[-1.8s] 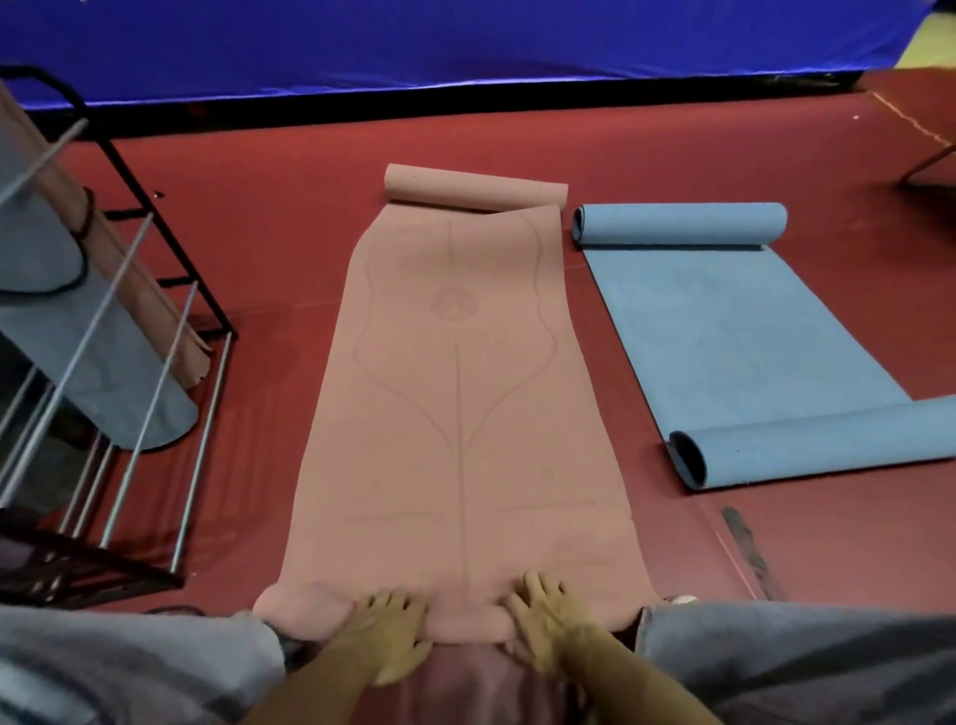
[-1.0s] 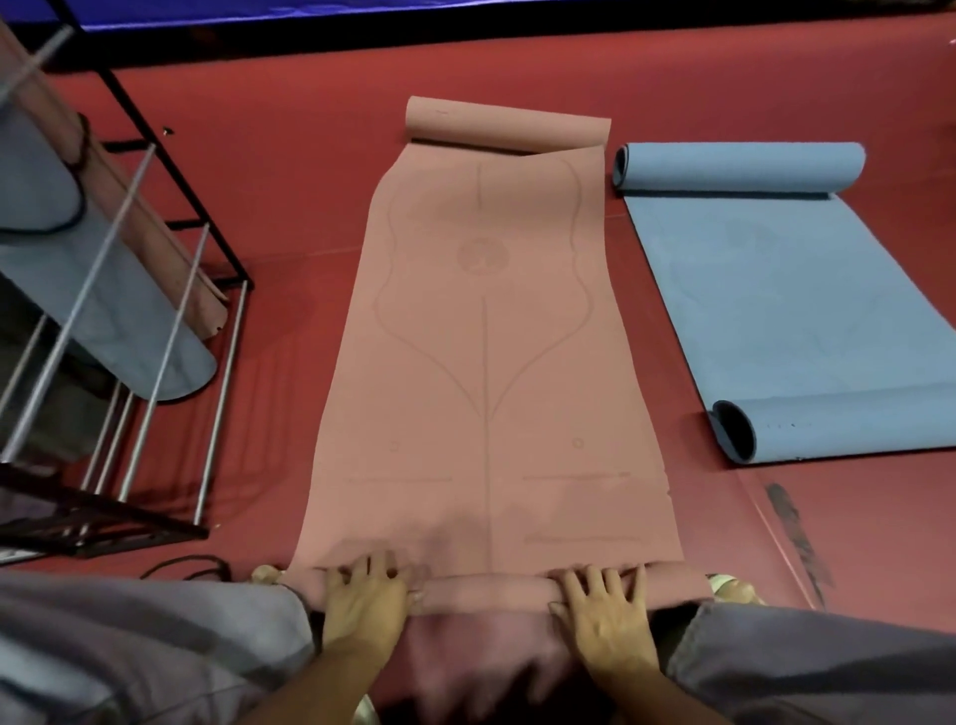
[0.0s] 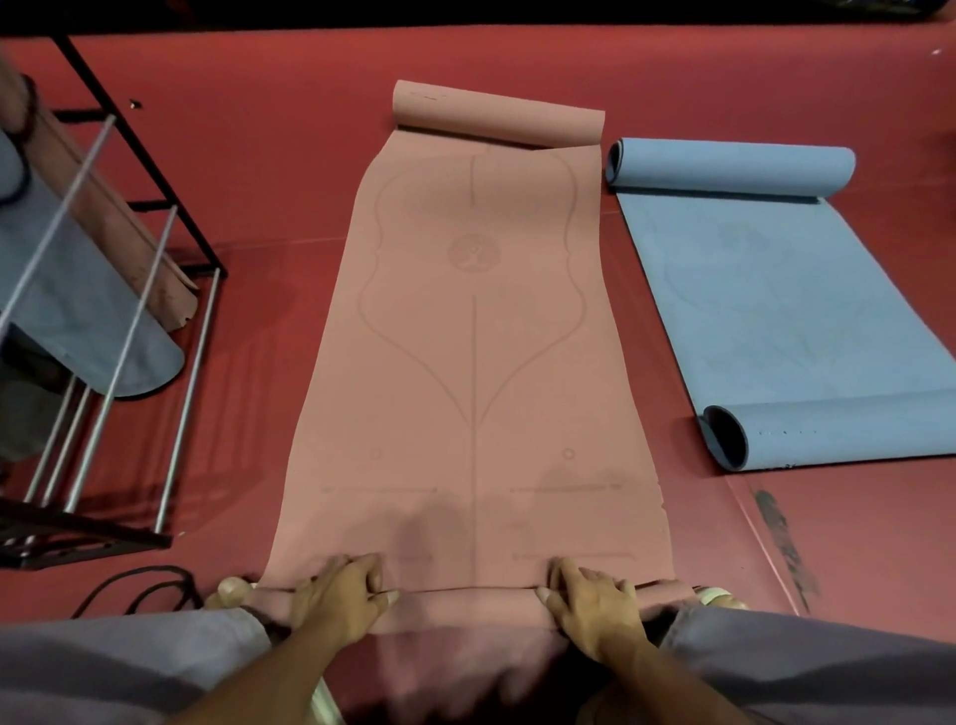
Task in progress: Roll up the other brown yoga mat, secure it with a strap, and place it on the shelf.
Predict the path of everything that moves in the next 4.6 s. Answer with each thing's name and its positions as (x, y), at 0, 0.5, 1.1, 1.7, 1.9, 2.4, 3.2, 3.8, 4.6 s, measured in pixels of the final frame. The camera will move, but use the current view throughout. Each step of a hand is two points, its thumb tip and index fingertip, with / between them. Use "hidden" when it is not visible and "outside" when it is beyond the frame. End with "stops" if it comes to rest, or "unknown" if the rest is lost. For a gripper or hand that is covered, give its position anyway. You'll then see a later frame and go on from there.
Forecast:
pinkish-brown yoga mat with line pattern: (474, 371) (474, 372) (473, 368) (474, 360) (472, 356) (473, 351) (473, 341) (475, 352) (476, 344)
left hand: (402, 588)/(367, 585) (383, 666)/(364, 628) (386, 586)/(376, 563) (390, 597)/(379, 548) (380, 572)/(380, 545) (383, 541)/(374, 525) (395, 534)/(385, 504) (414, 530)/(391, 519) (409, 567)/(398, 528)
right hand: (540, 586)/(559, 580) (537, 586)/(556, 579) (555, 610)/(556, 562) (552, 570)/(553, 548) (543, 570)/(554, 547) (564, 535)/(546, 511) (551, 555)/(558, 527) (586, 548)/(583, 531) (551, 527)/(569, 508)

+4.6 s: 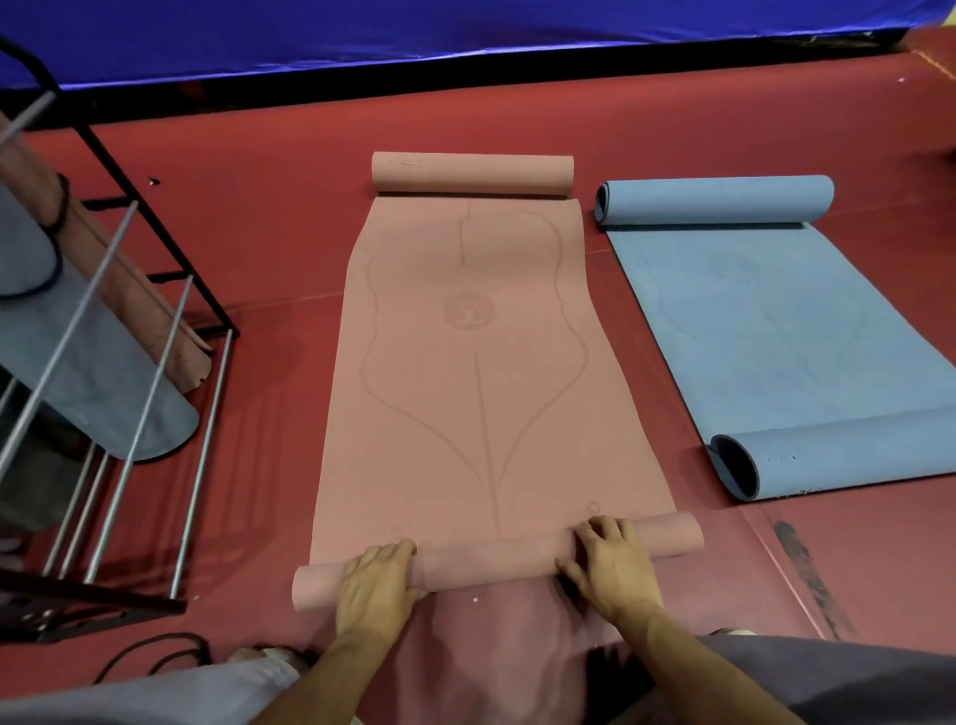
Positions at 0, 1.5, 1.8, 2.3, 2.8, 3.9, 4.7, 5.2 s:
pinkish-brown yoga mat with line pattern: (480, 389) (478, 369) (478, 365) (483, 386) (482, 379) (477, 367) (478, 358) (476, 351)
left hand: (425, 622)/(412, 581) (395, 580)/(400, 528) (393, 551)/(404, 514) (419, 583)/(424, 544) (413, 546)/(421, 522) (429, 529)/(423, 506) stops
right hand: (567, 571)/(584, 550) (580, 551)/(575, 512) (595, 539)/(584, 524) (609, 534)/(593, 511) (590, 512)/(585, 502) (563, 507)/(567, 485) (567, 493)/(573, 475) (561, 493)/(580, 465)

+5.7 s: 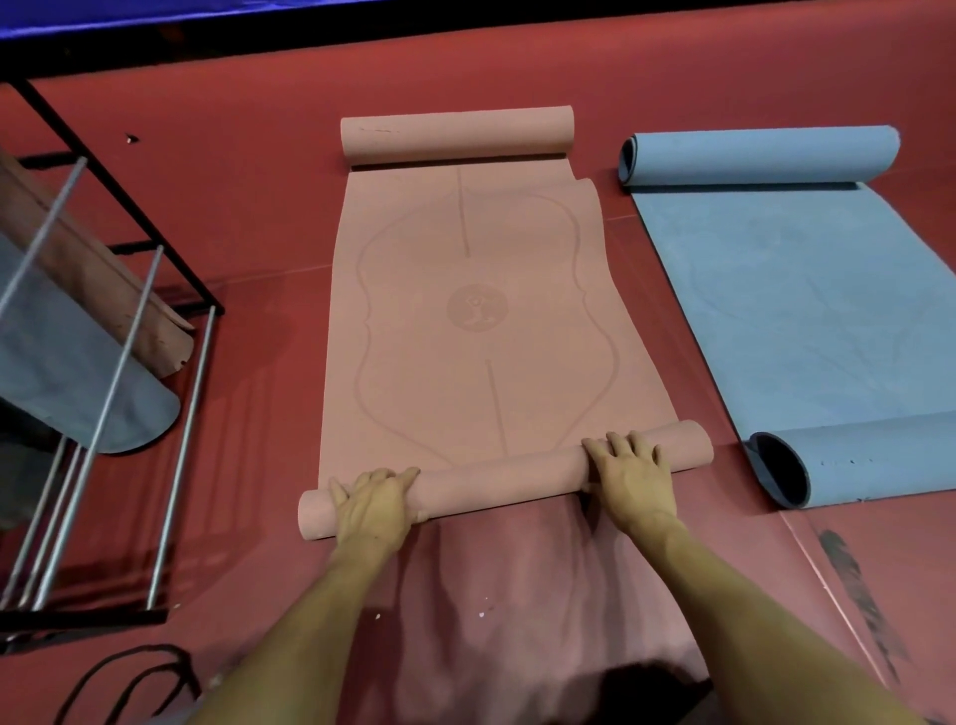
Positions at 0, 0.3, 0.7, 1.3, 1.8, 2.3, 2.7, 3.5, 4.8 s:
pinkish-brown yoga mat with line pattern: (482, 329) (485, 344) (488, 349) (482, 346) (483, 343) (481, 338) (481, 335) (482, 354) (480, 341)
left hand: (425, 508)/(417, 470) (423, 540)/(419, 507) (425, 548)/(427, 505) (420, 519)/(413, 488) (417, 503)/(420, 483) (440, 529)/(422, 478) (419, 519)/(422, 477) (425, 536)/(425, 487) (428, 502)/(426, 472)
right hand: (588, 481)/(591, 443) (605, 505)/(604, 478) (619, 507)/(615, 488) (571, 512)/(597, 475) (566, 491)/(587, 467) (548, 490)/(574, 456) (591, 500)/(580, 459) (593, 485)/(582, 465) (588, 464)/(571, 442)

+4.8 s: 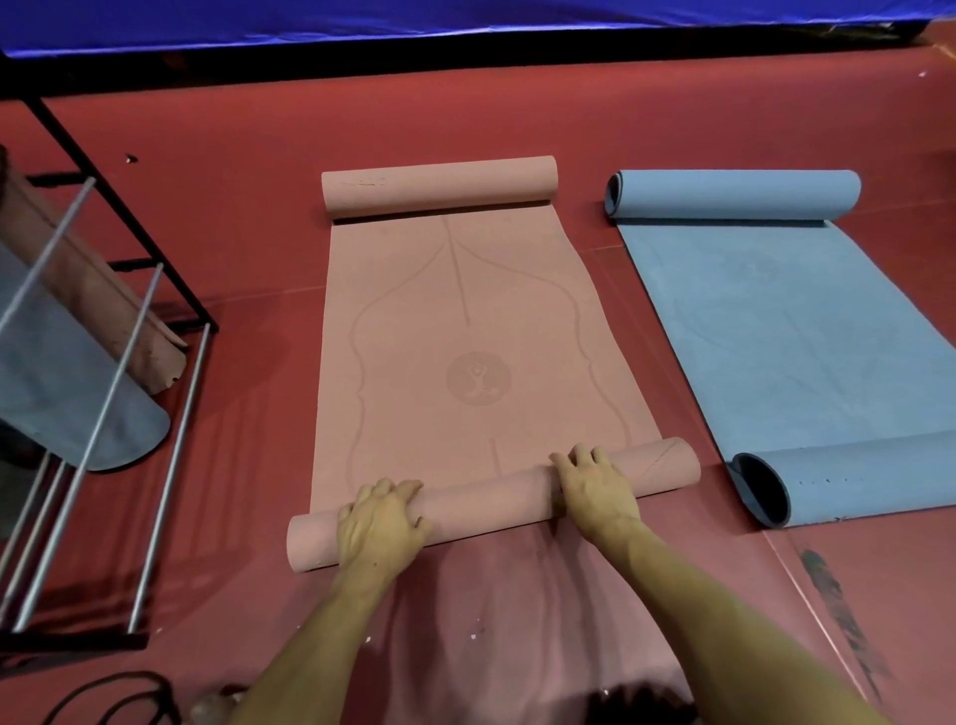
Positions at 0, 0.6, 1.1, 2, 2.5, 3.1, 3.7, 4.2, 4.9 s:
left hand: (422, 521)/(420, 491) (437, 540)/(415, 477) (423, 527)/(397, 484) (399, 545)/(399, 496) (402, 572)/(407, 513) (395, 537)/(391, 492) (389, 496)/(394, 468) (395, 493)/(391, 480) (410, 493)/(386, 456)
right hand: (579, 484)/(563, 462) (581, 480)/(566, 460) (571, 488)/(566, 461) (587, 483)/(577, 471) (586, 500)/(577, 492) (579, 481)/(566, 461) (561, 470)/(561, 455) (541, 470)/(550, 439) (535, 476)/(552, 427)

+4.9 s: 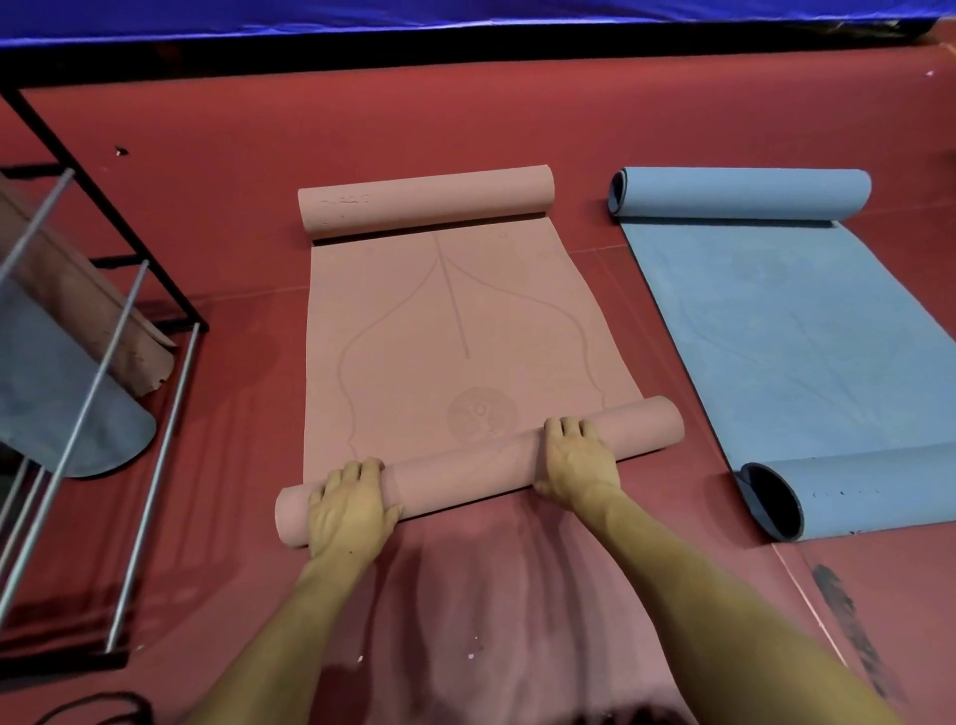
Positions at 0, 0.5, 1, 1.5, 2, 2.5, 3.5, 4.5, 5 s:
pinkish-brown yoga mat with line pattern: (466, 348) (463, 341) (464, 336) (470, 397) (474, 396) (472, 387) (472, 370) (470, 357) (469, 354)
left hand: (405, 505)/(381, 465) (398, 524)/(363, 464) (392, 496)/(374, 452) (367, 583)/(367, 528) (370, 571)/(366, 508) (369, 532)/(363, 489) (376, 466)/(371, 463) (393, 460)/(375, 443) (390, 500)/(379, 439)
right hand: (536, 487)/(554, 435) (533, 475)/(546, 410) (540, 462)/(550, 418) (547, 533)/(558, 475) (561, 513)/(557, 484) (539, 501)/(550, 467) (513, 482)/(525, 437) (498, 461)/(514, 425) (499, 489)/(513, 423)

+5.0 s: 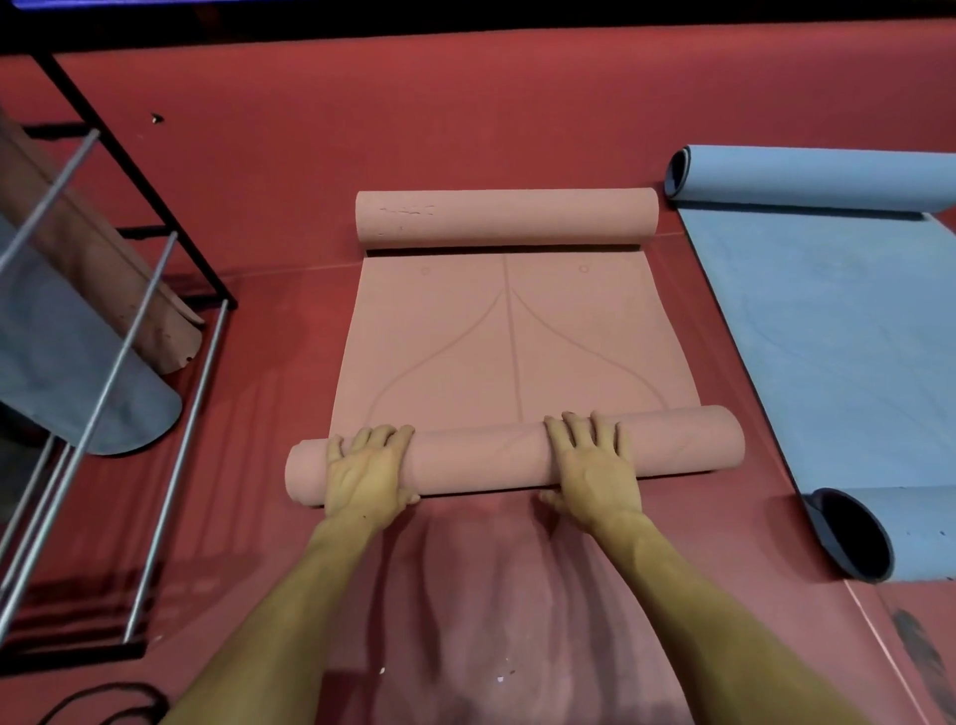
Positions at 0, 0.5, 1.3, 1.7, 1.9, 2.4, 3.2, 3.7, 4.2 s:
pinkish-brown yoga mat with line pattern: (512, 348) (510, 395) (510, 378) (510, 374) (509, 371) (509, 368) (511, 399) (509, 394) (507, 387)
left hand: (420, 502)/(411, 436) (418, 560)/(422, 502) (420, 510)/(433, 460) (433, 494)/(437, 450) (443, 521)/(434, 444) (440, 517)/(421, 448) (430, 562)/(434, 493) (434, 538)/(433, 470) (460, 497)/(436, 450)
right hand: (539, 499)/(556, 427) (561, 530)/(572, 471) (554, 483)/(552, 445) (544, 468)/(541, 435) (530, 472)/(540, 431) (536, 490)/(560, 429) (575, 514)/(578, 454) (574, 491)/(575, 440) (576, 468)/(566, 428)

